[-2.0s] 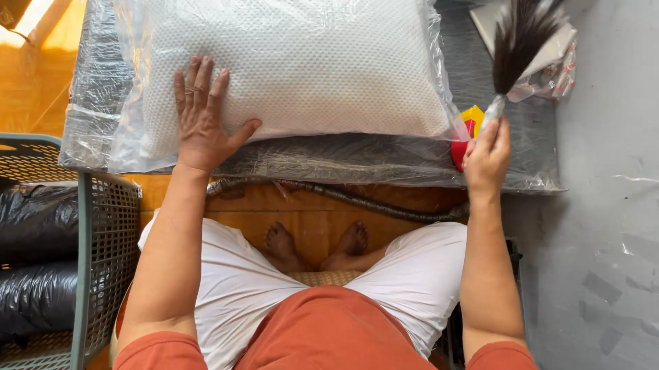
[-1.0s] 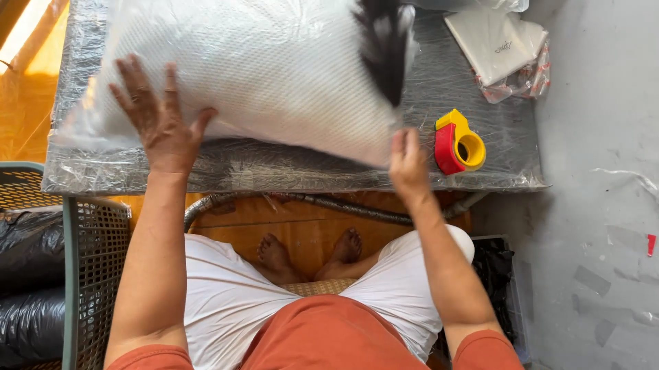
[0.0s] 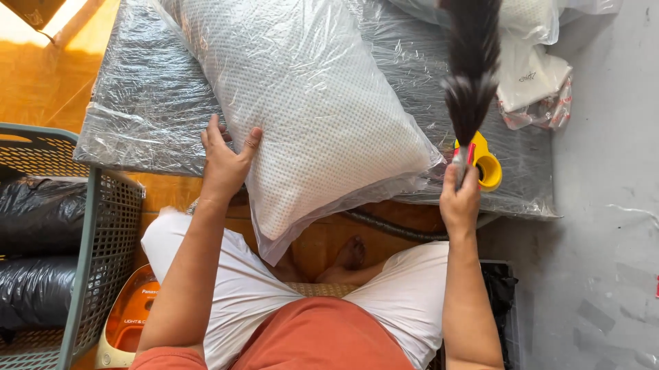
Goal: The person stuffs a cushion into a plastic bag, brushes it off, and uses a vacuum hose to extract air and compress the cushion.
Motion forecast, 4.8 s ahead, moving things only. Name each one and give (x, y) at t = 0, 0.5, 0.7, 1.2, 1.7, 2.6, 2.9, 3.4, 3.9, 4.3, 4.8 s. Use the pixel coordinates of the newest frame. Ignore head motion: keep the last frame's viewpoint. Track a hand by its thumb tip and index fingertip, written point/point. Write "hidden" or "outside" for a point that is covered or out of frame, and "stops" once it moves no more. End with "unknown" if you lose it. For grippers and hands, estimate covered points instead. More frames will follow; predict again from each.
white cushion in clear plastic bag: (299, 98) (298, 112) (307, 119) (301, 121) (300, 100) (293, 125) (298, 107) (302, 73) (297, 92) (301, 87) (290, 98)
dark brown feather duster: (470, 87) (357, 134) (301, 192) (301, 112) outside (363, 158) (355, 145) (375, 103) (414, 83) (314, 123) (290, 207)
left hand: (261, 129)/(216, 117) (233, 122)/(202, 107) (247, 124)/(214, 104) (312, 182)/(260, 131) (322, 194)/(273, 162) (272, 214)/(218, 195) (281, 236)/(258, 219) (288, 175)/(277, 186) (250, 196)/(252, 194) (245, 213)/(249, 214) (239, 215)/(245, 218)
right hand: (451, 165)/(456, 167) (378, 233)/(376, 225) (379, 227)/(382, 219) (390, 159)/(393, 146) (442, 16)/(449, 5) (414, 234)/(411, 223) (381, 233)/(378, 230) (400, 180)/(395, 187) (406, 174)/(421, 148) (355, 231)/(353, 198) (369, 260)/(363, 230)

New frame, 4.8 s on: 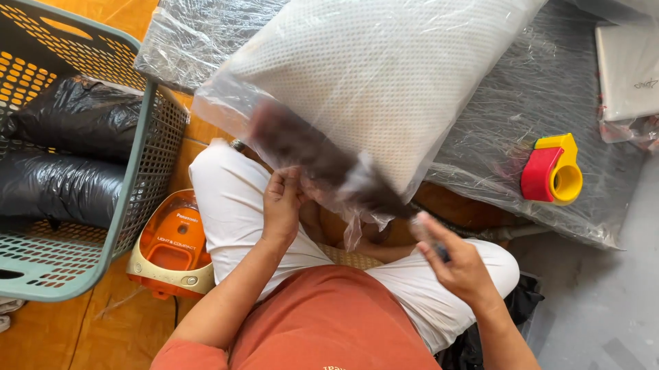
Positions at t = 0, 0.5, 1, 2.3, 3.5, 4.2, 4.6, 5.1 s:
white cushion in clear plastic bag: (376, 57) (379, 53) (392, 55) (445, 48) (427, 76) (427, 76) (427, 76) (423, 81)
dark brown feather duster: (340, 175) (335, 123) (336, 129) (621, 162) (652, 173) stops
vacuum hose with grey nozzle: (510, 231) (510, 231) (510, 231) (510, 231) (509, 234) (483, 232) (582, 244) (499, 230)
left hand: (291, 171)/(296, 175) (304, 177)/(308, 178) (274, 167)/(278, 166) (426, 151)/(400, 148) outside outside (458, 350)/(442, 339) (448, 210)/(440, 212)
right hand: (417, 247)/(419, 216) (387, 221)/(384, 192) (421, 192)/(422, 165) (567, 214)/(607, 215) (513, 220)/(533, 215) (487, 254)/(487, 242) (562, 265)/(572, 243) (495, 256)/(503, 237)

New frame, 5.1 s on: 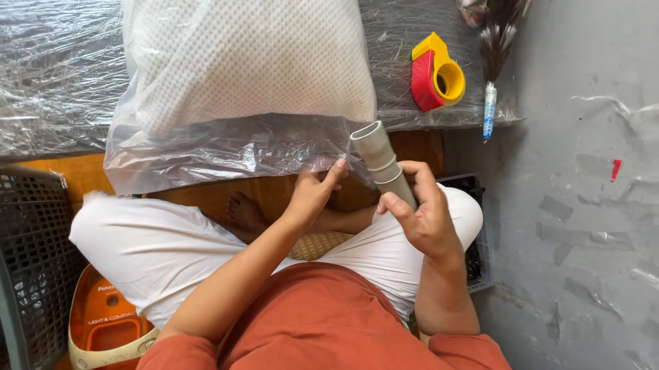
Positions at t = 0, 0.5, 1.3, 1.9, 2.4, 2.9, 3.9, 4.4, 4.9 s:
white cushion in clear plastic bag: (245, 41) (251, 35) (243, 28) (241, 33) (238, 37) (245, 35) (247, 26) (244, 27) (242, 23)
vacuum hose with grey nozzle: (384, 164) (396, 160) (377, 141) (387, 136) (372, 162) (376, 158) (377, 151) (368, 155) (374, 147)
left hand: (345, 162)/(344, 166) (327, 155)/(320, 155) (351, 150)/(341, 155) (353, 151)/(343, 154) (355, 141)/(346, 156) (348, 144)/(348, 159) (347, 131)/(346, 132) (352, 133)/(349, 134) (361, 138)/(360, 136)
right hand: (380, 194)/(384, 171) (395, 177)/(393, 155) (359, 149)/(385, 136) (371, 144)/(394, 126) (369, 169)/(372, 148) (370, 160)/(373, 131) (372, 154)/(379, 137) (358, 160)/(369, 124) (365, 147)/(378, 136)

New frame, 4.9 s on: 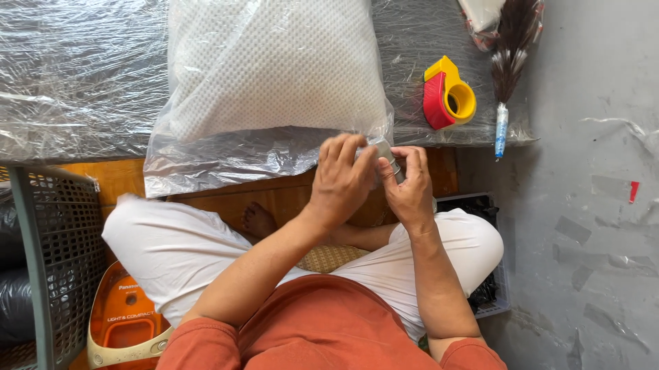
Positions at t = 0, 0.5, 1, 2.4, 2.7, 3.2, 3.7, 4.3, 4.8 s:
vacuum hose with grey nozzle: (387, 161) (384, 160) (382, 158) (369, 156) (377, 163) (379, 165) (375, 156) (374, 150) (373, 147)
left hand: (376, 152)/(375, 150) (367, 161)/(360, 153) (356, 152)/(353, 153) (374, 187)/(375, 163) (376, 186)/(382, 168) (377, 174)/(381, 161) (377, 169)/(368, 172) (376, 171)/(362, 168) (348, 160)/(361, 169)
right hand: (379, 161)/(391, 151) (377, 157)/(390, 147) (377, 156)/(390, 146) (374, 144)/(373, 140) (374, 134)/(374, 123) (385, 143)/(381, 140) (386, 158)/(384, 156) (374, 156)/(381, 148) (374, 155)/(383, 147)

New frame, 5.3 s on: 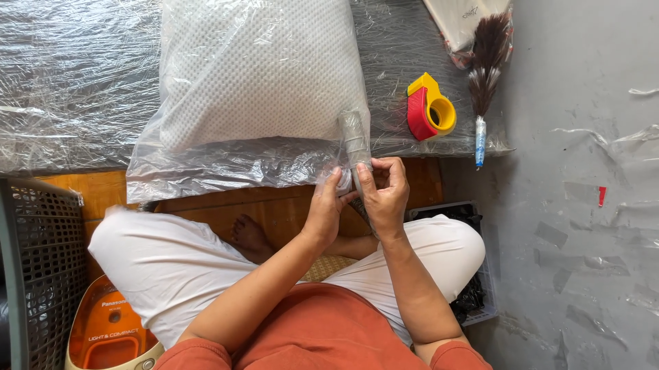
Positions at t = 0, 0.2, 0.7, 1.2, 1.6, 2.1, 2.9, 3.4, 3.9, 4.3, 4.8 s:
white cushion in clear plastic bag: (259, 51) (261, 51) (258, 53) (258, 47) (261, 49) (274, 48) (262, 82) (286, 72) (276, 71) (273, 43) (285, 21)
vacuum hose with grey nozzle: (357, 156) (356, 156) (350, 162) (349, 164) (349, 166) (355, 166) (360, 177) (361, 171) (359, 169) (359, 165) (357, 159)
left hand: (340, 169)/(342, 161) (342, 167)/(355, 171) (361, 157)/(342, 161) (361, 173)/(366, 172) (357, 171)/(368, 174) (361, 170)/(362, 170) (121, 360)/outside (144, 362)/outside (154, 363)/outside (105, 241)/(98, 249) (300, 26)/outside
right hand: (360, 164)/(371, 163) (358, 168)/(369, 166) (367, 169)/(365, 179) (352, 130)/(346, 157) (334, 150)/(337, 159) (345, 162)/(344, 156) (344, 154)/(339, 144) (351, 155)/(350, 155) (347, 162)/(346, 158) (344, 162)/(344, 159) (341, 157)/(344, 159)

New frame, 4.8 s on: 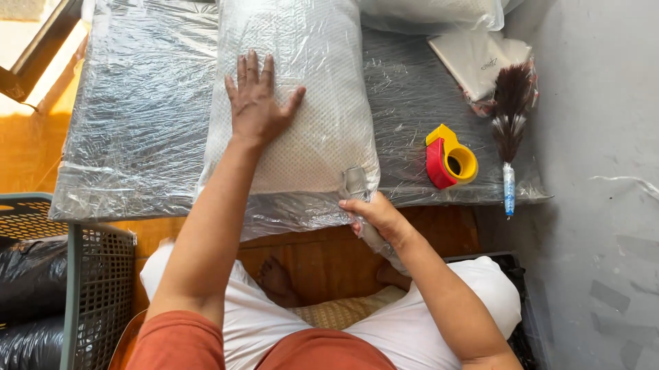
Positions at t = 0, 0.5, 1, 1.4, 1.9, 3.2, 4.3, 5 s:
white cushion in clear plastic bag: (290, 87) (292, 91) (293, 89) (292, 89) (296, 91) (290, 93) (291, 100) (288, 102)
left hand: (304, 90)/(269, 55) (319, 73)/(282, 35) (314, 79)/(280, 43) (312, 80)/(279, 46) (306, 78)/(275, 47) (299, 117)/(266, 83) (299, 119)/(265, 88) (299, 119)/(264, 91)
right hand: (344, 204)/(348, 206) (341, 203)/(344, 204) (338, 199)/(343, 205) (335, 201)/(340, 207) (334, 201)/(340, 207) (334, 197)/(339, 204) (333, 202)/(339, 207) (331, 203)/(338, 210)

